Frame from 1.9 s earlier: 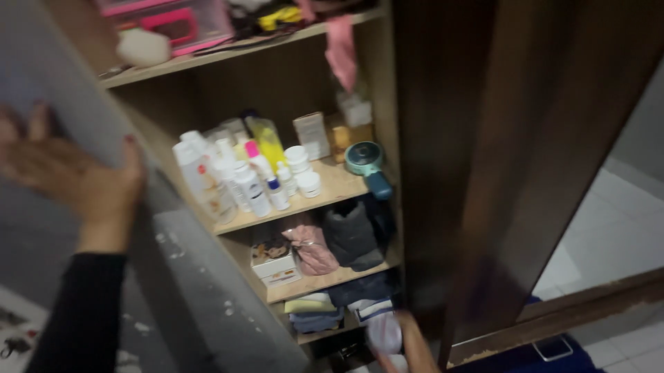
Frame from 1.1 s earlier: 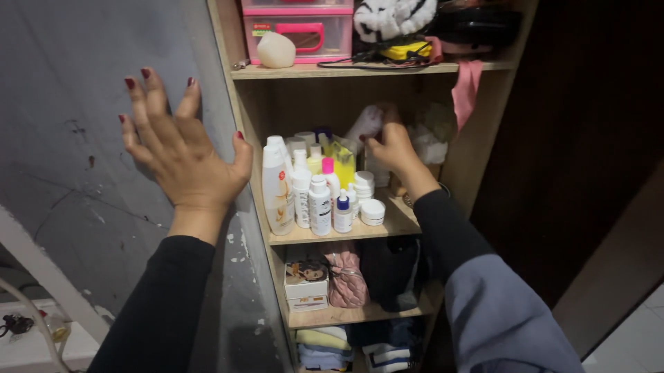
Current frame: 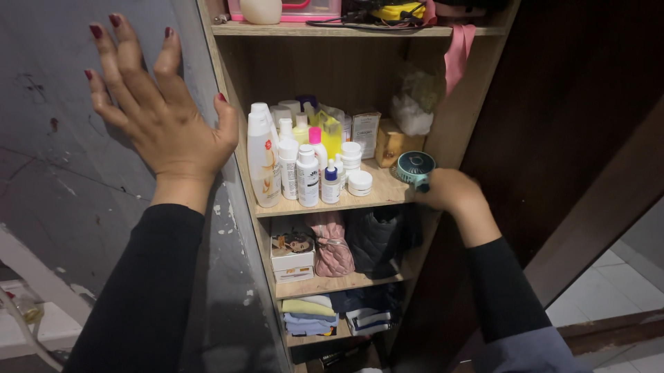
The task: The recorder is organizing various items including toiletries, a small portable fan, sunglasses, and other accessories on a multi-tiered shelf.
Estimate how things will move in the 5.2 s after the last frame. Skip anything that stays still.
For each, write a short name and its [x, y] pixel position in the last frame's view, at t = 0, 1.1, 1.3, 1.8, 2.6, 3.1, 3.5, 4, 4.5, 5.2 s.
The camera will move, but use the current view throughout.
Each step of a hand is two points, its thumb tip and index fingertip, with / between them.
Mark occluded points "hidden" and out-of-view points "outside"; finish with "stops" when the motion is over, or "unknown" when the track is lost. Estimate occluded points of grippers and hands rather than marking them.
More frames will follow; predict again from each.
teal handheld fan: [416, 171] [413, 124] [411, 128] [413, 133] [409, 131] [410, 134] [413, 133] [415, 128] [414, 127] [410, 153]
left hand: [212, 105]/[175, 44] [172, 117]/[134, 61] [178, 115]/[131, 61] [179, 120]/[152, 75] [183, 125]/[159, 75] [181, 123]/[154, 72] [188, 118]/[151, 64] [185, 118]/[156, 66] [187, 117]/[159, 63] [165, 99]/[113, 42]
right hand: [416, 198]/[434, 192] [402, 156]/[430, 146] [400, 159]/[418, 158] [399, 159]/[416, 160] [397, 162]/[413, 165] [399, 164]/[415, 161] [402, 163]/[415, 164] [401, 158]/[416, 165] [396, 163]/[418, 164] [383, 46]/[415, 23]

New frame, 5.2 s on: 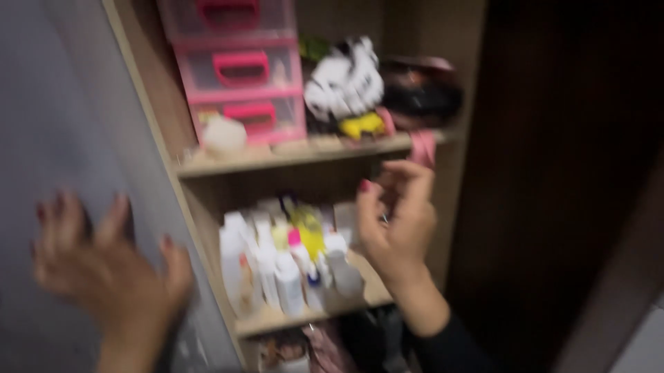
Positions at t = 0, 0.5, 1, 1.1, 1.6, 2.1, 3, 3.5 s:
teal handheld fan: [401, 238] [401, 256] stops
fluffy black-and-white headband: [344, 83] [344, 83] [350, 115] [365, 94] [386, 240] [388, 245] [389, 236] [389, 236]
black-framed glasses: hidden hidden hidden hidden [373, 146] [373, 146] [373, 146] [364, 164]
right hand: [360, 181]/[386, 162] [361, 153]/[362, 139] [369, 126]/[376, 121] [391, 117]/[390, 108] [402, 270]/[406, 243] [405, 277]/[399, 258] [408, 219]/[392, 163] [415, 217]/[400, 167]

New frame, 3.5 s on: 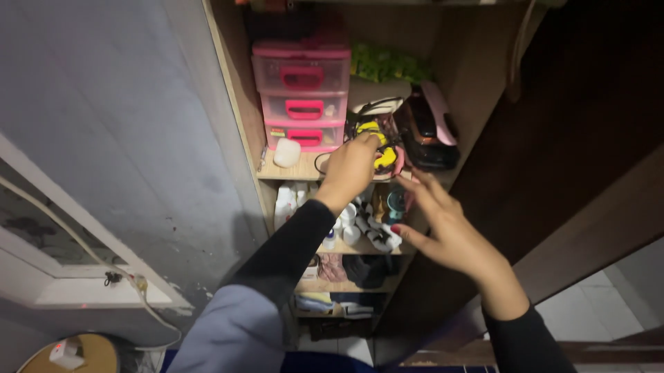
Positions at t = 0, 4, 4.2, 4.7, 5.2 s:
gray baseball cap: hidden outside outside outside [319, 42]
black-framed glasses: [373, 140] [346, 158] [341, 164] [352, 166] [349, 189]
left hand: [372, 154]/[375, 145] outside outside outside unknown
right hand: [396, 229]/[397, 175] [378, 178]/[380, 186] [380, 181]/[379, 186] [389, 180]/[391, 190] [390, 182]/[391, 187]

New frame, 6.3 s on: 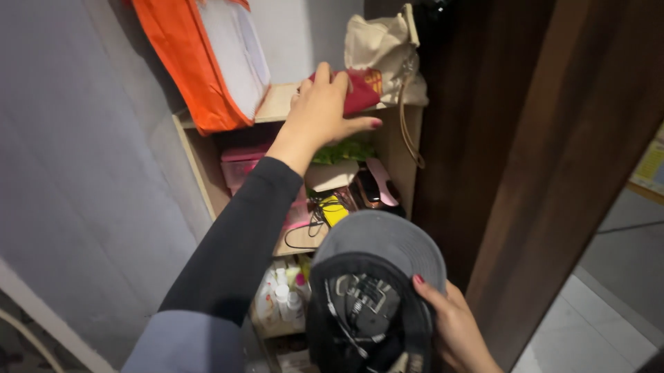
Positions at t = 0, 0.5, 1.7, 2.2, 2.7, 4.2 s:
gray baseball cap: [376, 295] [409, 282] [378, 310] [344, 318] [350, 320] [381, 342]
dark red cloth: [355, 92] [357, 240] [394, 336] [359, 342] [359, 349] [357, 333]
cream tote bag with brown strap: [384, 60] [384, 60] [359, 82] [360, 99] [279, 97] hidden
black strap bundle: [434, 15] hidden [408, 52] [367, 36] [302, 53] hidden
left hand: [366, 117]/[342, 97] [402, 312]/[388, 292] [386, 59]/[409, 16] [371, 60]/[363, 6] [290, 40]/[305, 32] unknown
right hand: [420, 282]/[406, 276] [447, 288]/[427, 280] [405, 337]/[413, 301] [381, 347]/[386, 308] [385, 351]/[389, 306] [419, 340]/[423, 326]

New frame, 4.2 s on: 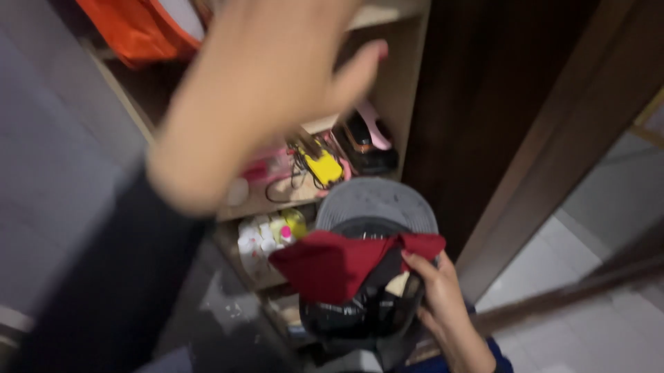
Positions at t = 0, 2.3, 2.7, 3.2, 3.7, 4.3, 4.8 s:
thin black hairbands: hidden hidden hidden hidden hidden [353, 161] [412, 241]
right hand: [407, 255]/[409, 241] [516, 364]/[510, 351] [408, 240]/[401, 259] [328, 165]/[321, 166] [256, 56]/[250, 60] [379, 170]/[369, 172] [437, 239]/[423, 235]

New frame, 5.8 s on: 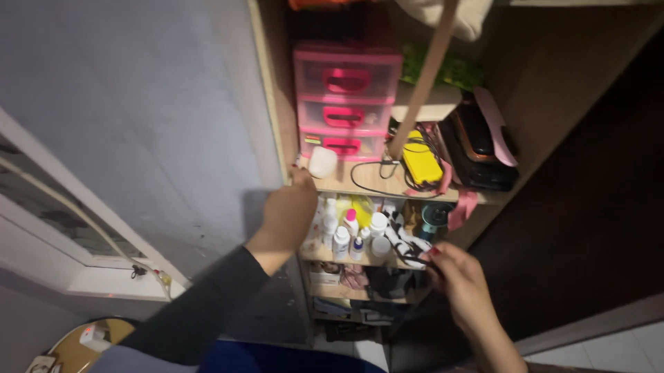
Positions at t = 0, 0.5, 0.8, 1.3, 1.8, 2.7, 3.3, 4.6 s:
thin black hairbands: [415, 261] [336, 202] [329, 210] [367, 187] [372, 183] [364, 228] [365, 254] [348, 116]
small white rounded case: [323, 162] [316, 168] [311, 172] [290, 153] stops
metal hair clip: [296, 168] [298, 174] [287, 189] [270, 233] [291, 206] [287, 101] [298, 105] hidden
clear drawer with pink handle: [343, 117] [343, 117] [343, 117] [343, 117] [343, 117] [328, 129] [332, 155] [346, 156]
left hand: [299, 188]/[296, 170] [297, 191]/[294, 172] [283, 234]/[285, 221] [232, 287]/[234, 265] [243, 252]/[251, 227] [241, 145]/[242, 130] [298, 136]/[302, 117] [353, 178]/[358, 139]
right hand: [434, 253]/[424, 257] [323, 188]/[308, 153] [313, 184]/[307, 160] [356, 156]/[369, 141] [368, 146]/[378, 143] [357, 159]/[342, 145] [350, 203]/[338, 169] [376, 160]/[374, 138]

